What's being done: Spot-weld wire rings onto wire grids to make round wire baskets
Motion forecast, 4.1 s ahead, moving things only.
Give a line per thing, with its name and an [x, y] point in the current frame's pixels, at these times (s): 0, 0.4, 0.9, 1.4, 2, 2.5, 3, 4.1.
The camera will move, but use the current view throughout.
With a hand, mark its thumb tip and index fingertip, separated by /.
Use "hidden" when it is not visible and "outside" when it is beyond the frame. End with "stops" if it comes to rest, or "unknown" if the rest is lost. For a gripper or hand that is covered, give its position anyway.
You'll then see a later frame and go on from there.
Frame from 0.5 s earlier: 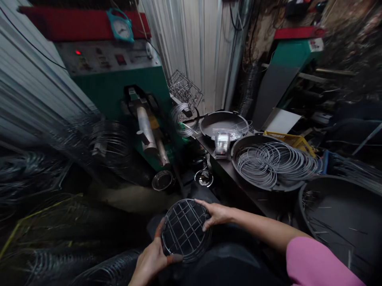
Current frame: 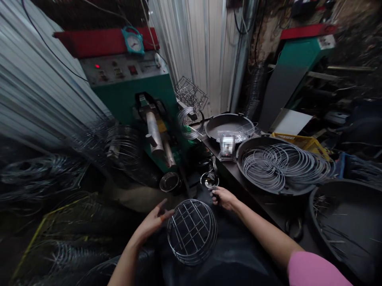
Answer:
round wire basket: [192, 230] [192, 230] [187, 241] [185, 245] [180, 189] [181, 191] [186, 191] [178, 185]
small dark hand tool: [215, 195] [214, 200] [216, 203] [214, 196] [211, 188] [190, 184] [193, 187] hidden
left hand: [173, 209]/[166, 201] [189, 201]/[188, 204] [173, 222]/[180, 210] [172, 236]/[173, 217] [178, 197]/[168, 182] [183, 198]/[176, 183] [185, 198]/[178, 183] [173, 191]/[168, 177]

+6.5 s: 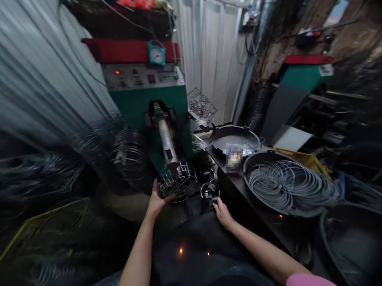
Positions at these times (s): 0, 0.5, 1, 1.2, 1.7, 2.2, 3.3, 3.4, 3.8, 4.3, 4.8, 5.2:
round wire basket: [177, 182] [179, 183] [180, 181] [180, 182] [180, 195] [182, 205] [191, 205] [190, 205] [188, 199] [181, 192] [178, 187] [178, 181]
small dark hand tool: [214, 203] [219, 207] [218, 208] [219, 213] [222, 218] [224, 219] [198, 206] [197, 205] [194, 199] [184, 188] [186, 180] [206, 201]
left hand: [174, 193]/[157, 178] [171, 193]/[159, 178] [172, 192]/[161, 177] [171, 193]/[160, 178] [170, 205]/[158, 189] [180, 217]/[164, 202] [189, 213]/[180, 194] [189, 212]/[180, 194] [185, 208]/[177, 190] [180, 195]/[171, 181] [178, 189]/[169, 177] [177, 183]/[165, 174]
right hand: [213, 200]/[212, 198] [217, 200]/[217, 199] [214, 203]/[213, 201] [214, 214]/[212, 213] [220, 219]/[215, 217] [224, 221]/[218, 219] [198, 212]/[190, 209] [197, 211]/[189, 209] [191, 205]/[187, 205] [183, 191]/[180, 191] [182, 186]/[182, 181] [201, 194]/[201, 192]

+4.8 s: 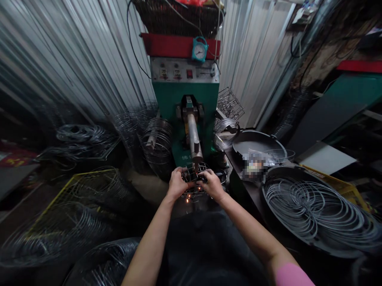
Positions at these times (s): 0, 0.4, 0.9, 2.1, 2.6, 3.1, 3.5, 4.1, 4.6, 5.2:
round wire basket: [195, 182] [194, 176] [191, 178] [203, 199] [203, 198] [201, 192] [196, 189] [196, 180] [195, 177] [192, 184]
small dark hand tool: [203, 177] [219, 203] [224, 207] [212, 199] [208, 204] [202, 197] [199, 186] [214, 180] [225, 211] [233, 220]
left hand: [193, 184]/[187, 170] [193, 177]/[185, 166] [187, 188]/[172, 172] [201, 210]/[199, 190] [198, 206]/[195, 187] [194, 198]/[194, 181] [193, 189]/[192, 174] [193, 180]/[190, 167] [192, 177]/[184, 163] [185, 190]/[173, 178]
right hand: [198, 182]/[199, 177] [214, 194]/[214, 192] [223, 200]/[222, 198] [210, 205]/[207, 200] [206, 208]/[199, 202] [204, 199]/[196, 197] [200, 189]/[195, 187] [206, 182]/[207, 177] [222, 205]/[222, 203] [229, 217]/[225, 215]

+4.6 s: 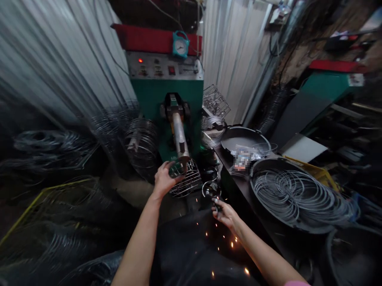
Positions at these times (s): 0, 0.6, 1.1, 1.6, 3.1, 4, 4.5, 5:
round wire basket: [184, 177] [182, 184] [190, 200] [193, 204] [192, 200] [186, 189] [185, 182] [184, 178]
small dark hand tool: [217, 208] [225, 215] [209, 206] [202, 197] [198, 206] [190, 186] [196, 180] [214, 204]
left hand: [182, 178]/[172, 164] [175, 192]/[161, 181] [190, 209]/[177, 189] [193, 212]/[184, 189] [187, 206]/[181, 183] [184, 190]/[177, 170] [184, 183]/[176, 165] [184, 177]/[174, 161]
right hand: [214, 202]/[214, 200] [221, 213]/[217, 212] [209, 213]/[205, 207] [201, 203]/[198, 200] [196, 206]/[192, 205] [190, 188]/[185, 188] [190, 183]/[190, 178] [211, 197]/[210, 196]

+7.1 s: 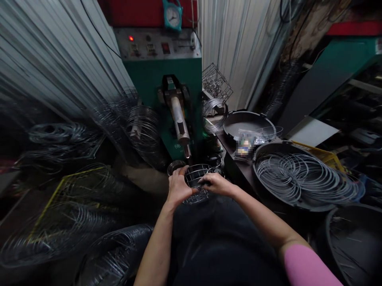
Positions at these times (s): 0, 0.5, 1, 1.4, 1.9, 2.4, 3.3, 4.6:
round wire basket: [198, 183] [193, 174] [190, 172] [188, 166] [184, 162] [182, 163] [194, 186] [195, 182]
small dark hand tool: [204, 183] [199, 176] [195, 169] [204, 162] [223, 186] [228, 184] [204, 181] [200, 186]
left hand: [198, 188]/[188, 166] [191, 180]/[183, 159] [189, 172]/[180, 153] [188, 166]/[176, 150] [186, 160]/[173, 147] [178, 175]/[166, 165] [193, 192]/[186, 171] [191, 187]/[185, 167]
right hand: [202, 187]/[197, 185] [196, 178]/[192, 177] [193, 169]/[190, 168] [197, 164]/[199, 161] [223, 184]/[222, 184] [226, 177]/[225, 176] [202, 192]/[199, 186] [199, 188]/[194, 186]

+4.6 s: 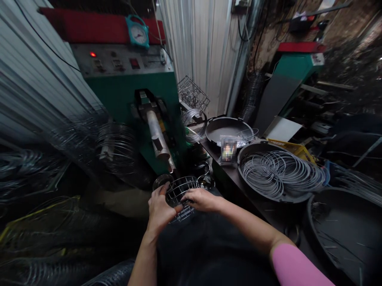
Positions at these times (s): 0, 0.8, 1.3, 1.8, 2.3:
round wire basket: [181, 198] [178, 192] [177, 192] [177, 189] [173, 186]
small dark hand tool: [187, 201] [181, 194] [180, 194] [181, 189] [178, 182]
left hand: [177, 204]/[168, 183] [173, 197]/[164, 178] [171, 196]/[166, 184] [173, 193]/[169, 181] [170, 188]/[167, 176]
right hand: [186, 203]/[180, 202] [183, 198]/[176, 197] [181, 196]/[174, 195] [181, 193]/[175, 192] [177, 185]/[171, 186]

